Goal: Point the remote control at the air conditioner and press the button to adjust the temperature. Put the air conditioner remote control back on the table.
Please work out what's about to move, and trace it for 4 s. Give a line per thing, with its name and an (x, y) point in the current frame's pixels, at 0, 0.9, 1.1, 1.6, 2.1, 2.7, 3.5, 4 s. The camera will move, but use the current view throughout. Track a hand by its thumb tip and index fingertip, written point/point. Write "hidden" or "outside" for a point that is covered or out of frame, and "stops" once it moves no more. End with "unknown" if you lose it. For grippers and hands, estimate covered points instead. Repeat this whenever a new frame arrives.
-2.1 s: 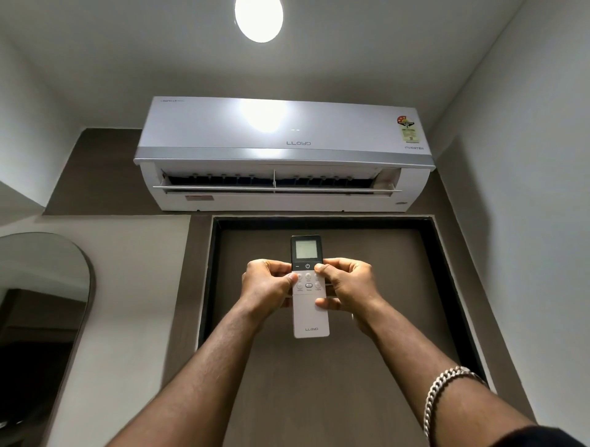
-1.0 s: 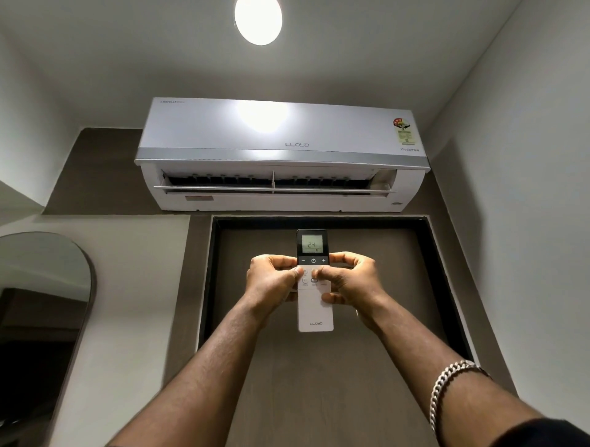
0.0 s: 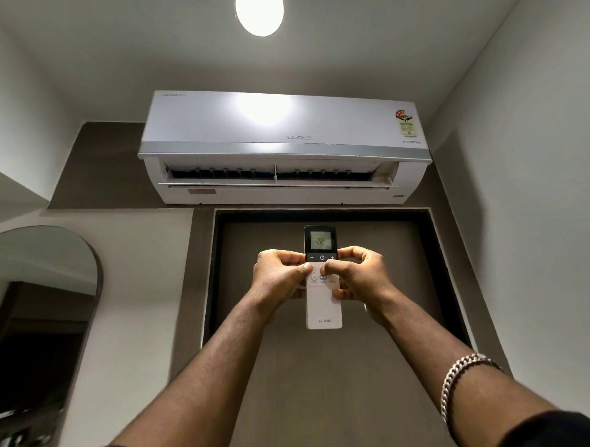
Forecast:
white air conditioner remote: (323, 277) (318, 280) (316, 282) (321, 283) (317, 284) (321, 301) outside hidden
left hand: (313, 264)/(304, 260) (303, 259)/(301, 266) (303, 261)/(301, 267) (306, 262)/(305, 269) (302, 265)/(300, 271) (307, 282)/(306, 288) outside unknown
right hand: (320, 266)/(334, 255) (330, 257)/(329, 265) (325, 260)/(327, 267) (329, 259)/(331, 268) (325, 261)/(327, 267) (329, 279)/(331, 285) outside unknown

